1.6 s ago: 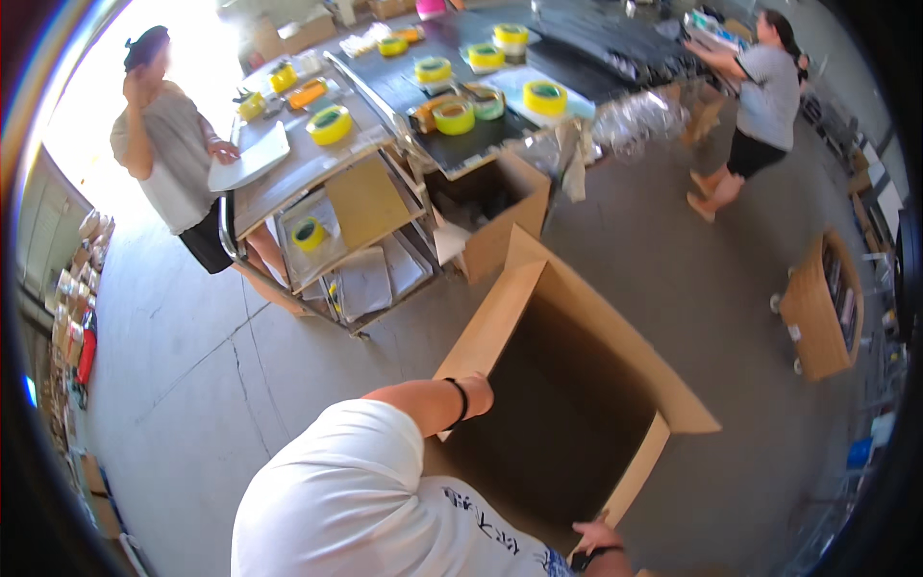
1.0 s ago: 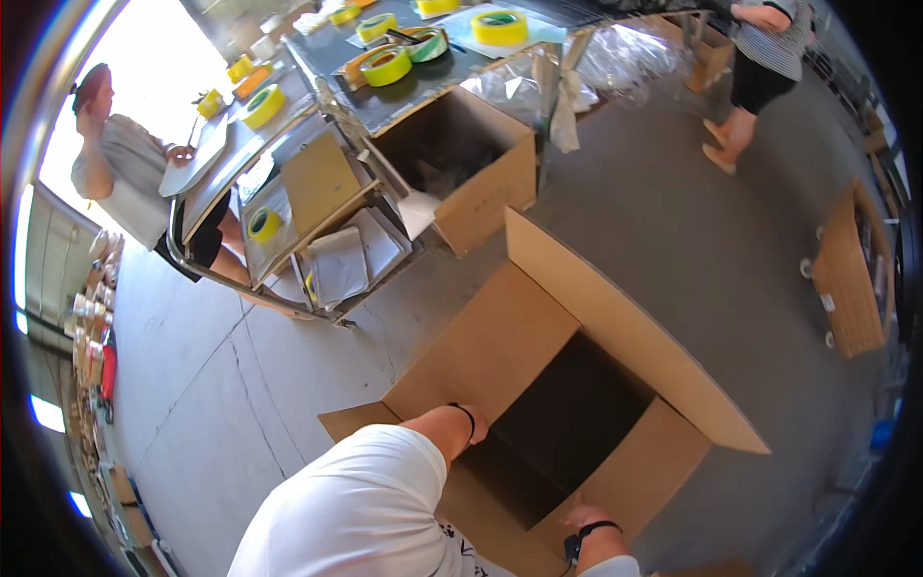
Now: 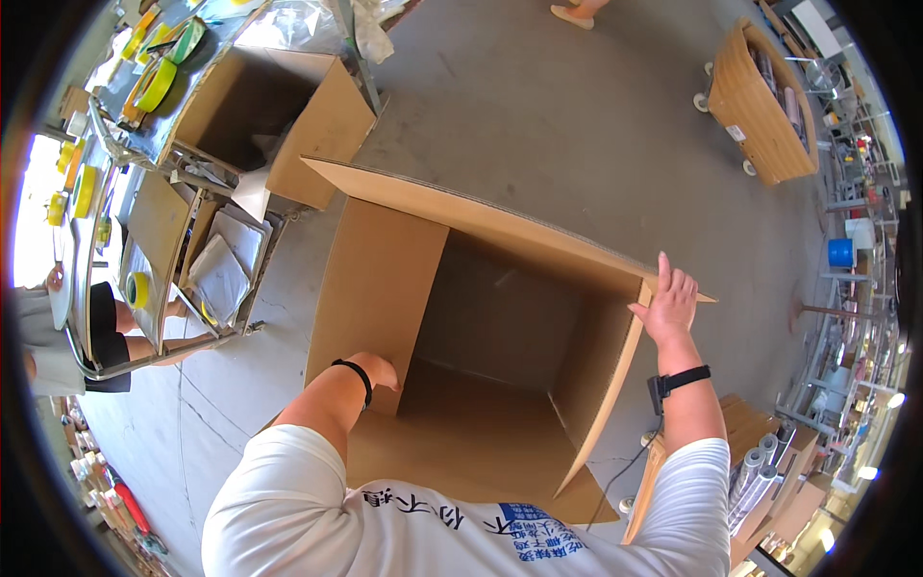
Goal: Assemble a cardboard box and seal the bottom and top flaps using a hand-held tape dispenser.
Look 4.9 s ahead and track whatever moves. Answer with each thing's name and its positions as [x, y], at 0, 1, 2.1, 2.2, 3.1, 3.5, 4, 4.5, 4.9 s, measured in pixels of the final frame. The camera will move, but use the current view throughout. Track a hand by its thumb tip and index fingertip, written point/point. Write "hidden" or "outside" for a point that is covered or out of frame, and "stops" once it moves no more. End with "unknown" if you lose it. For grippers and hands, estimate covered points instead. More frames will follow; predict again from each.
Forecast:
large brown cardboard box: [483, 346] [463, 363] [463, 316] [460, 304] [442, 267] [467, 278] [461, 277] [428, 256] [425, 251]
orange tape dispenser with yellow tape roll: [151, 87] [151, 87] [151, 87] [151, 87] [125, 93] [126, 125] [375, 234] [418, 245] [388, 235]
left hand: [393, 390]/[382, 378] [504, 428]/[514, 410] [370, 320]/[365, 290] [381, 294]/[373, 266] [177, 100]/[160, 91] [157, 187]/[155, 167] [363, 271]/[367, 263] [374, 262]/[379, 240] [358, 223]/[376, 220]
right hand: [637, 312]/[665, 256] [597, 389]/[594, 350] [552, 363]/[574, 351] [543, 356]/[566, 329] [464, 301]/[476, 269] [456, 275]/[471, 264] [442, 279]/[451, 257] [420, 241]/[435, 229] [394, 236]/[407, 212]

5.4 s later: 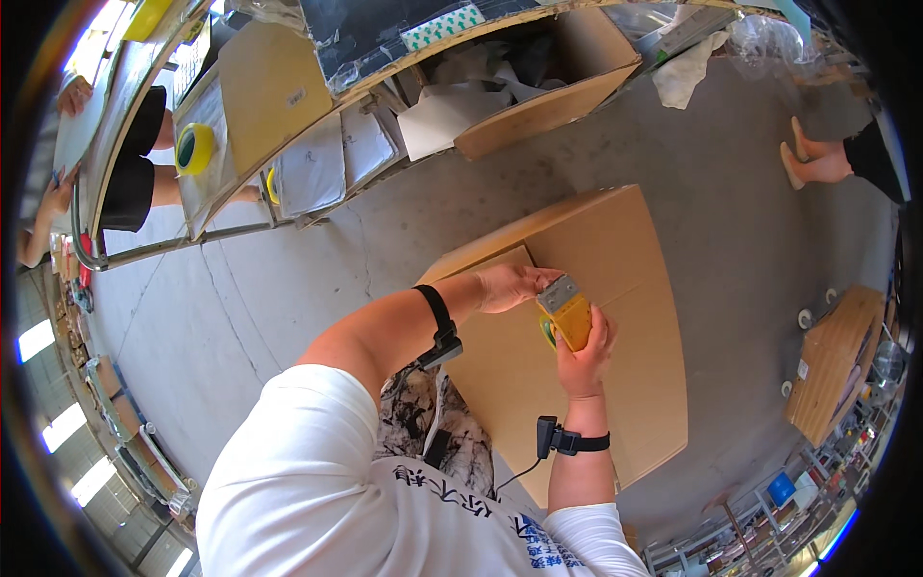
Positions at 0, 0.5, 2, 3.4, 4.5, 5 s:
orange tape dispenser with yellow tape roll: [564, 314] [557, 336] [596, 416] [621, 470] [593, 476] [551, 430]
left hand: [553, 288]/[567, 283] [528, 256]/[524, 255] [535, 236]/[514, 211] unknown
right hand: [561, 333]/[595, 306] [553, 364]/[565, 332] [591, 438]/[601, 411] [611, 464]/[611, 456] [582, 477]/[609, 456] [547, 446]/[566, 422]

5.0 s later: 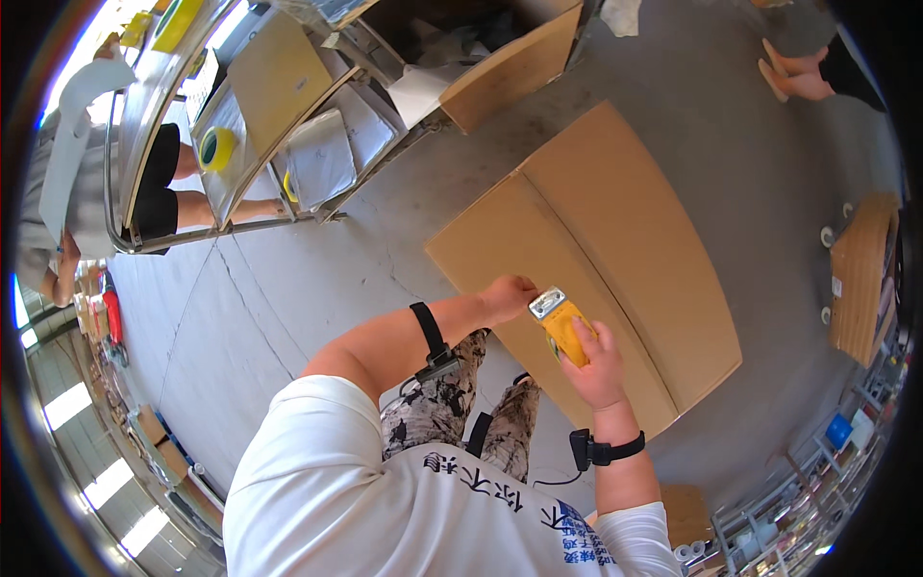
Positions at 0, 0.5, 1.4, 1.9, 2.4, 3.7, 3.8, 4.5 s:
large brown cardboard box: [594, 267] [594, 267] [570, 265] [549, 270] [561, 281] [591, 253] stops
orange tape dispenser with yellow tape roll: [561, 326] [566, 346] [607, 407] [597, 416] [612, 415] [564, 364] [558, 358] [539, 368]
left hand: [538, 291]/[539, 296] [451, 201]/[447, 208] [447, 196]/[433, 187] [516, 318]/[513, 285] [506, 309]/[501, 270] [558, 326]/[554, 333] [553, 322]/[553, 330] [420, 204]/[412, 206]
right hand: [567, 357]/[578, 321] [575, 373]/[572, 342] [605, 429]/[607, 403] [601, 438]/[602, 416] [611, 424]/[608, 410] [567, 385]/[583, 353] [564, 383]/[580, 351] [542, 392]/[543, 362]

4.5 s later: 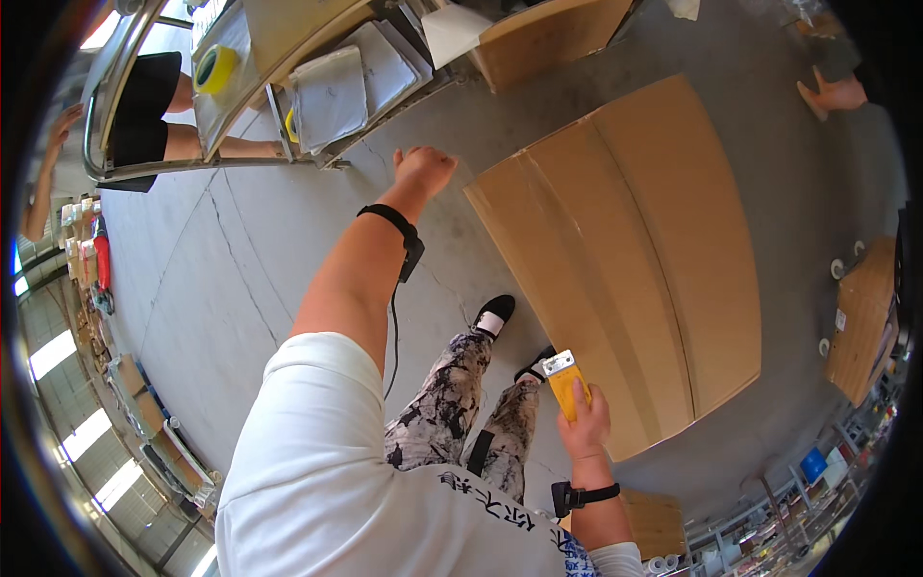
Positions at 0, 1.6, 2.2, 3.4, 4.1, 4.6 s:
large brown cardboard box: [635, 260] [595, 269] [597, 270] [652, 314] [649, 385] [649, 385]
orange tape dispenser with yellow tape roll: [568, 385] [598, 447] [582, 427] [601, 438] [617, 433] [539, 466]
left hand: [455, 168]/[443, 169] [503, 249]/[484, 209] [501, 296]/[534, 261] [477, 314]/[478, 308] [626, 394]/[619, 391] [676, 267]/[661, 254]
right hand: [566, 412]/[577, 380] [593, 470]/[601, 448] [576, 434]/[589, 423] [606, 451]/[611, 433] [597, 446]/[630, 441] [522, 479]/[541, 470]

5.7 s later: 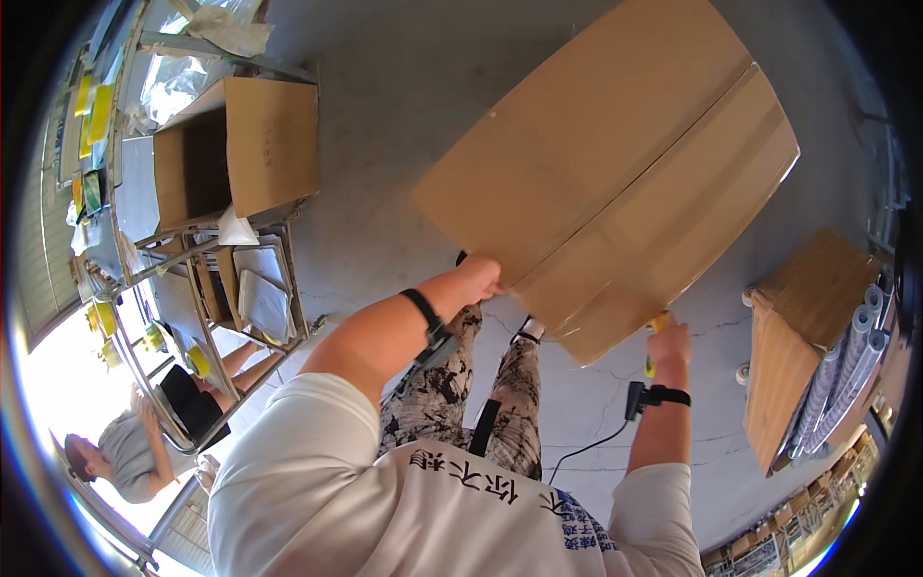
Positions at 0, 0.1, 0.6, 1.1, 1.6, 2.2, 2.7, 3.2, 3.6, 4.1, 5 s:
large brown cardboard box: [613, 180] [642, 193] [653, 175] [653, 175] [653, 175] [646, 203] [622, 206] [620, 200] [621, 194] [692, 232] [696, 205]
orange tape dispenser with yellow tape roll: [659, 339] [674, 367] [592, 336] [611, 343] [617, 351] [598, 344] [632, 391] [634, 392] [593, 370] [633, 429] [734, 250]
left hand: [514, 270]/[514, 265] [531, 271]/[530, 266] [591, 280]/[588, 295] [470, 188]/[462, 200] [462, 169]/[449, 164] [462, 173]/[455, 169] [450, 169]/[437, 162] [448, 170]/[440, 163] [456, 192]/[453, 164] [543, 378]/[538, 360] [720, 200]/[708, 214]
right hand: [665, 347]/[674, 331] [676, 361]/[684, 343] [602, 359]/[618, 316] [614, 374]/[614, 345] [618, 379]/[620, 351] [605, 376]/[606, 348] [633, 420]/[634, 398] [631, 416]/[633, 393] [596, 355]/[603, 356] [640, 419]/[650, 409] [719, 282]/[752, 255]

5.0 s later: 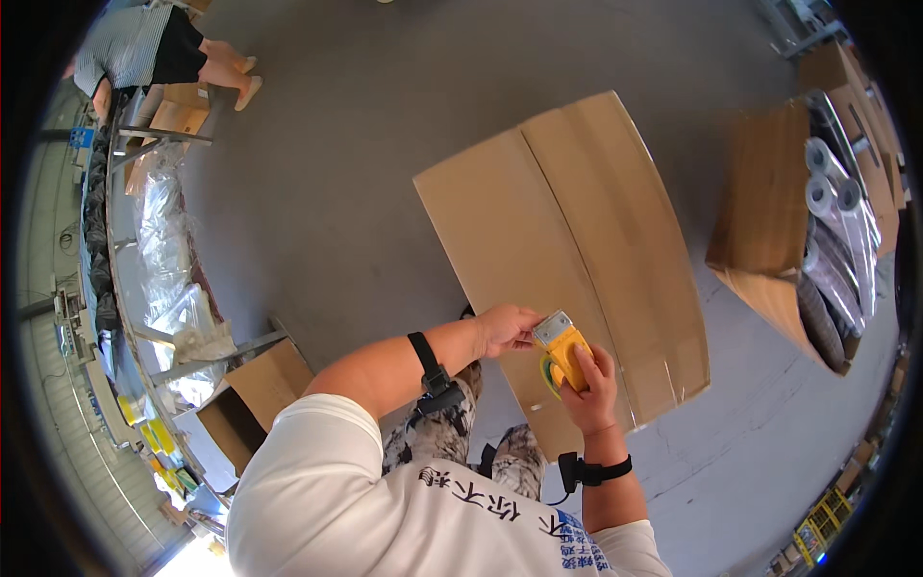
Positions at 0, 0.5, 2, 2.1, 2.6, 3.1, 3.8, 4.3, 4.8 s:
large brown cardboard box: [577, 267] [577, 267] [577, 285] [581, 289] [613, 284] [613, 284] [613, 284] [613, 284] [632, 276]
orange tape dispenser with yellow tape roll: [564, 352] [538, 330] [580, 425] [594, 452] [590, 413] [621, 462] [568, 364] stops
left hand: [541, 311]/[544, 322] [451, 141]/[440, 150] [524, 292]/[517, 255] [517, 284]/[507, 248] [505, 267]/[485, 232] [565, 364]/[553, 364] [553, 324]/[552, 340] [463, 213]/[453, 224] [478, 225]/[468, 213]
right hand: [568, 379]/[577, 348] [539, 360]/[540, 329] [582, 452]/[587, 432] [592, 473]/[597, 456] [587, 426]/[586, 411] [621, 463]/[634, 442] [573, 395]/[578, 365] [574, 395]/[571, 368] [574, 390]/[574, 361]

